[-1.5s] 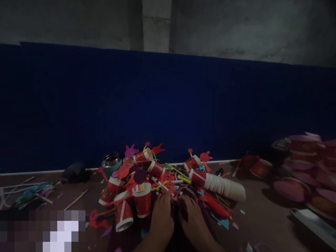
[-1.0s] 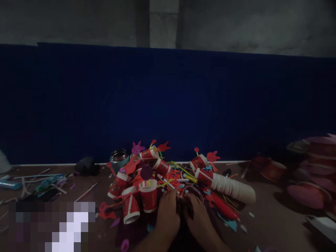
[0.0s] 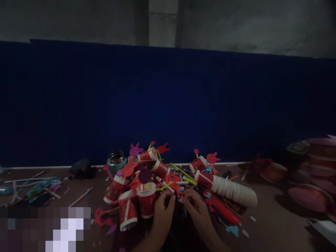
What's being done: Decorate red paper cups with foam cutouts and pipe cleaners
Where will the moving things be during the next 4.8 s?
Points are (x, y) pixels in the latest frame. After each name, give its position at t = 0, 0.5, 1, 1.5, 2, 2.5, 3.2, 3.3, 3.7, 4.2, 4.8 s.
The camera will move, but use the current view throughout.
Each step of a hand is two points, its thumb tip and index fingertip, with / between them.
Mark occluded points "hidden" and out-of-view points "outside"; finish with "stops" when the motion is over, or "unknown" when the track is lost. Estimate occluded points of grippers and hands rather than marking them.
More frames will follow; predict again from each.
left hand: (174, 196)/(176, 199) (175, 196)/(175, 197) (177, 199)/(176, 198) (177, 199)/(174, 196) (179, 201)/(179, 200) (177, 200)/(179, 205) stops
right hand: (184, 198)/(184, 201) (181, 199)/(182, 207) (182, 198)/(182, 205) (182, 198)/(182, 197) (184, 196)/(183, 201) (184, 199)/(183, 200) (182, 200)/(180, 201) (182, 200)/(180, 201) (182, 199)/(179, 200) (183, 201)/(179, 202) (190, 194)/(186, 198)

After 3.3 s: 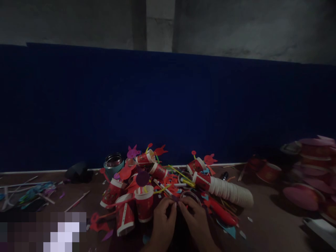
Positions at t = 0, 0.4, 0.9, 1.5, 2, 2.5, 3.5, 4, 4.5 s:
red paper cup with dark purple foam circle: (144, 203) (144, 203) (144, 203) (144, 203) (144, 203) (146, 205) (156, 211) stops
small purple foam ear cutout: (176, 200) (177, 200) (177, 201) (176, 200) (173, 189) (143, 172) (151, 175) (153, 175) (153, 176)
left hand: (175, 203)/(178, 208) (174, 202)/(178, 207) (174, 204)/(178, 209) (174, 203)/(176, 207) (172, 195)/(174, 202) (140, 176)/(134, 162) (150, 180)/(146, 169) (152, 182)/(149, 170) (153, 179)/(151, 185)
right hand: (180, 202)/(178, 204) (180, 202)/(177, 203) (180, 203)/(177, 205) (187, 197)/(184, 200) (173, 191)/(174, 194) (160, 169)/(159, 170) (157, 172)/(155, 173) (157, 178)/(154, 172) (157, 179)/(156, 166)

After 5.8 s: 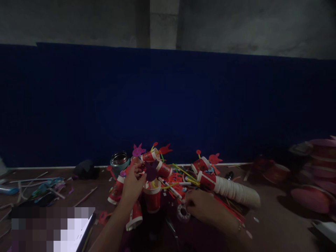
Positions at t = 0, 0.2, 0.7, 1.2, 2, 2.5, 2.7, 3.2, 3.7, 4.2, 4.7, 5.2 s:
left hand: (145, 173)/(142, 164) (145, 171)/(141, 161) (188, 227)/(196, 225) (181, 215)/(189, 214) (178, 202)/(179, 202) (176, 201)/(173, 187) (177, 204)/(175, 188) (176, 204)/(180, 199) (177, 205)/(181, 199) (177, 204)/(179, 205) (178, 203)/(178, 209) (175, 195)/(176, 202)
right hand: (194, 205)/(190, 210) (203, 198)/(200, 201) (205, 199)/(204, 199) (211, 200)/(206, 197) (196, 206)/(194, 206) (188, 195)/(184, 192) (186, 200)/(181, 194) (185, 203)/(180, 196) (186, 204)/(181, 198) (184, 206)/(178, 204) (183, 203)/(185, 216) (186, 200)/(180, 197)

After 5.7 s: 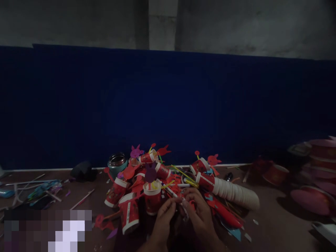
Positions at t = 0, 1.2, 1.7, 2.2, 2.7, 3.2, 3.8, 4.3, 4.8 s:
left hand: (177, 202)/(180, 201) (176, 202)/(177, 206) (175, 201)/(175, 203) (176, 201)/(176, 203) (177, 202)/(177, 203) (180, 205)/(178, 211) (174, 201)/(174, 206) (174, 201)/(176, 204) (175, 204)/(177, 207)
right hand: (186, 200)/(185, 205) (180, 200)/(183, 197) (180, 200)/(179, 205) (178, 201)/(176, 204) (179, 198)/(178, 201) (180, 197)/(179, 206) (181, 201)/(178, 200) (179, 202)/(174, 201) (179, 202)/(175, 208)

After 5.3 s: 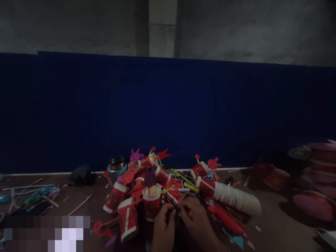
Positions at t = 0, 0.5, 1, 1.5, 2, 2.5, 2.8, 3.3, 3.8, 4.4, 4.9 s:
red paper cup with dark purple foam circle: (152, 202) (152, 202) (152, 202) (148, 193) (150, 196) (152, 196) stops
small purple foam ear cutout: (150, 171) (150, 171) (150, 171) (146, 173) (148, 175) (151, 175) (152, 176) stops
left hand: (175, 209)/(177, 213) (173, 205)/(172, 211) (170, 209)/(175, 208) (163, 201)/(169, 195) (160, 202)/(167, 196) (163, 202)/(168, 202) (163, 200)/(168, 204) (165, 203)/(171, 203) (166, 201)/(170, 200) (164, 199)/(169, 202) (169, 205)/(171, 203)
right hand: (181, 204)/(178, 210) (181, 209)/(175, 203) (181, 190)/(183, 196) (173, 182)/(173, 185) (173, 190)/(176, 194) (175, 193)/(176, 198) (177, 192)/(179, 197) (173, 192)/(176, 197) (175, 197)/(176, 193) (177, 198)/(173, 194) (176, 196)/(175, 199)

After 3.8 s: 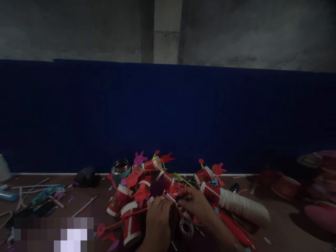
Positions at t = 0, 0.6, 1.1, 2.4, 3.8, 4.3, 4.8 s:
red paper cup with dark purple foam circle: (158, 200) (158, 200) (159, 201) (166, 207) (165, 204) (162, 202) (162, 202)
small purple foam ear cutout: (157, 179) (157, 179) (159, 180) (166, 186) (164, 180) (159, 180) (160, 180)
left hand: (170, 207)/(174, 206) (168, 205)/(173, 208) (173, 211)/(175, 209) (171, 222)/(179, 224) (173, 219)/(180, 219) (175, 213)/(178, 207) (178, 214)/(180, 210)
right hand: (179, 202)/(180, 198) (182, 204)/(177, 200) (180, 202)/(179, 205) (174, 197)/(176, 199) (178, 197)/(176, 188) (180, 194)/(179, 194) (180, 199)/(179, 193)

